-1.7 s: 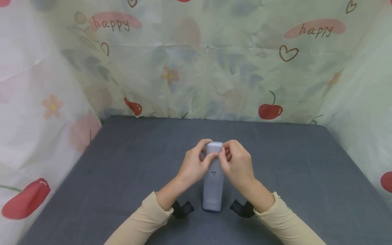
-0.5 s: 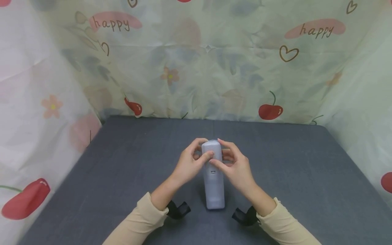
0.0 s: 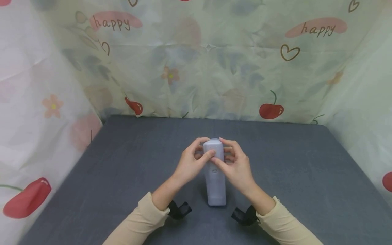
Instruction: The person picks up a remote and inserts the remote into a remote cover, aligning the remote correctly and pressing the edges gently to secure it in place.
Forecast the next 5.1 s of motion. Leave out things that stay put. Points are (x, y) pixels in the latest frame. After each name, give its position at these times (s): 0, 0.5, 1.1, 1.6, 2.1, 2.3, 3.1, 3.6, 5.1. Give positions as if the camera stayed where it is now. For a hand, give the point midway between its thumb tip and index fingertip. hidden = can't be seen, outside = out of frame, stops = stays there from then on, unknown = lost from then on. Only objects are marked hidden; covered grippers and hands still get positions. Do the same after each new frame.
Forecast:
left hand: (213, 145) (205, 144) (207, 149) (207, 154) (208, 157) (207, 155) (202, 143) (203, 146) (211, 149)
right hand: (214, 148) (220, 147) (219, 149) (216, 152) (214, 154) (215, 154) (214, 153) (214, 149) (219, 139)

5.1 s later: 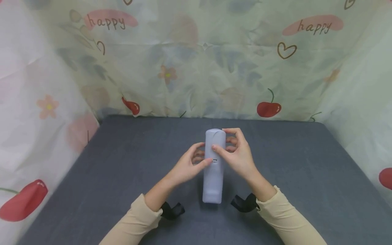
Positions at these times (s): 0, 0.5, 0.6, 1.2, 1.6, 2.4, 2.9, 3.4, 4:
left hand: (208, 148) (210, 152) (210, 152) (211, 153) (211, 153) (213, 153) (208, 141) stops
right hand: (216, 138) (219, 137) (220, 137) (220, 139) (218, 143) (220, 137) (216, 142) (216, 141) (214, 149)

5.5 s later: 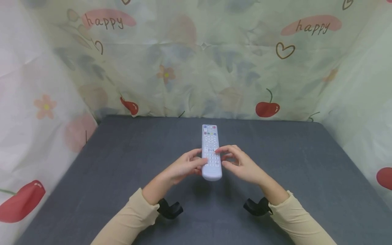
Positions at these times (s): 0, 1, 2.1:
left hand: (206, 154) (204, 158) (205, 166)
right hand: (217, 157) (216, 163) (216, 166)

